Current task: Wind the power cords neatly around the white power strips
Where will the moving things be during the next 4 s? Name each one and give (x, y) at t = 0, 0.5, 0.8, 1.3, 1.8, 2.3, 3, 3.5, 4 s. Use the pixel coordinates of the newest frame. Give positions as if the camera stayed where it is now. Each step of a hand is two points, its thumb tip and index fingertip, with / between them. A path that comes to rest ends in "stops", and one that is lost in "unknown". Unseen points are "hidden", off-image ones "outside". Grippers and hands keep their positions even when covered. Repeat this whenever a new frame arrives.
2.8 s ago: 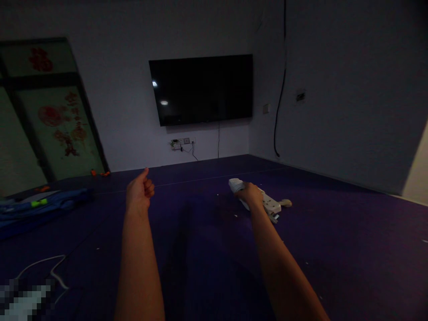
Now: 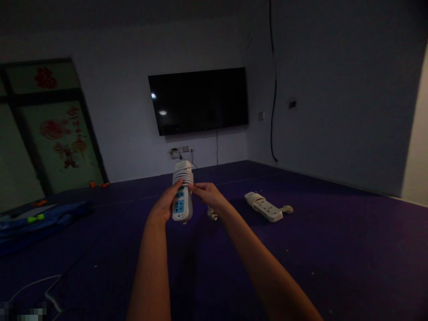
white power strip with blue sockets and cord: (183, 190) (182, 194) (192, 205) (190, 214) (163, 193) (173, 185) (180, 185) (194, 203) (162, 191)
left hand: (186, 180)/(188, 188) (189, 188)/(188, 187) (197, 215)/(198, 193) (198, 221)/(198, 199) unknown
right hand: (186, 185)/(187, 192) (191, 199)/(191, 198) (198, 191)/(200, 193) (212, 183)/(209, 181) (221, 182)/(223, 187) (213, 201)/(211, 206) (201, 186)/(196, 191) (214, 170)/(212, 176) (227, 167)/(224, 173)

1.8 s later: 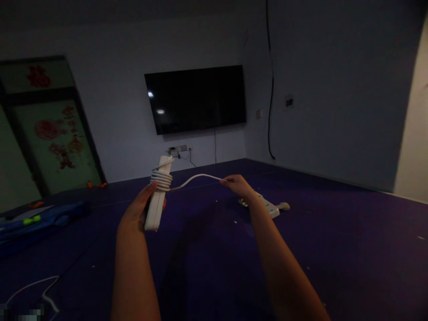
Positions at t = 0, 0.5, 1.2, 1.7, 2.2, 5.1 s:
white power strip with blue sockets and cord: (159, 193) (169, 185) (175, 185) (190, 202) (158, 191) (181, 210)
right hand: (218, 181)/(219, 186) (210, 200)/(209, 204) (196, 186)/(192, 190) (210, 169)/(209, 175) (223, 166)/(220, 172) (212, 175)/(205, 174)

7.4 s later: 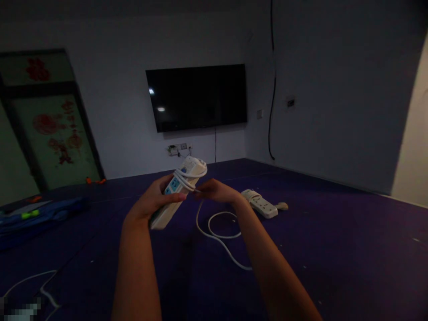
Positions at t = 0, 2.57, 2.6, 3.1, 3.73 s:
white power strip with blue sockets and cord: (178, 190) (143, 232) (143, 233) (152, 236) (154, 238)
left hand: (187, 198)/(189, 176) (153, 231)/(148, 226) (152, 233)/(149, 227) (150, 243)/(158, 232) (193, 197)/(186, 182)
right hand: (195, 199)/(192, 197) (301, 145)/(286, 145) (304, 145)/(289, 145) (320, 145)/(308, 144) (239, 148)/(233, 148)

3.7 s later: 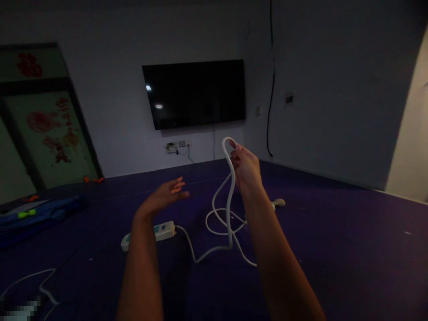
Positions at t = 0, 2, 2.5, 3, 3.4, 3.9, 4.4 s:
white power strip with blue sockets and cord: (150, 235) (152, 235) (153, 234) (160, 227) (196, 210) (211, 202) (219, 199)
left hand: (189, 195)/(183, 180) (98, 205)/(107, 198) (125, 186)/(126, 185) (131, 175)/(137, 182) (212, 205)/(208, 198) (124, 181)/(122, 183) (145, 201)/(145, 199)
right hand: (235, 145)/(229, 144) (227, 218)/(225, 218) (181, 221)/(184, 219) (187, 217)/(184, 217) (209, 194)/(208, 197) (230, 191)/(227, 194) (231, 180)/(230, 182)

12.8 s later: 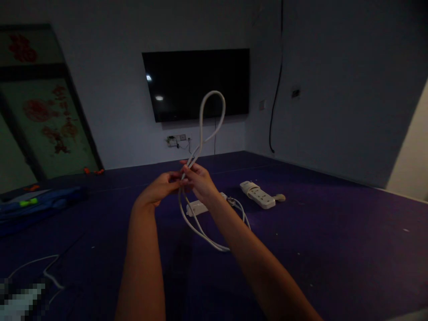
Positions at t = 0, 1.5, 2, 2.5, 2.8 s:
white power strip with blue sockets and cord: (203, 205) (206, 204) (207, 204) (214, 201) (207, 205)
left hand: (191, 184)/(189, 176) (184, 168)/(184, 170) (186, 175)/(176, 185) (176, 173)/(172, 179) (178, 171)/(168, 168)
right hand: (181, 167)/(180, 164) (196, 175)/(190, 168) (202, 191)/(215, 195) (186, 233)/(179, 226) (185, 201)/(188, 206)

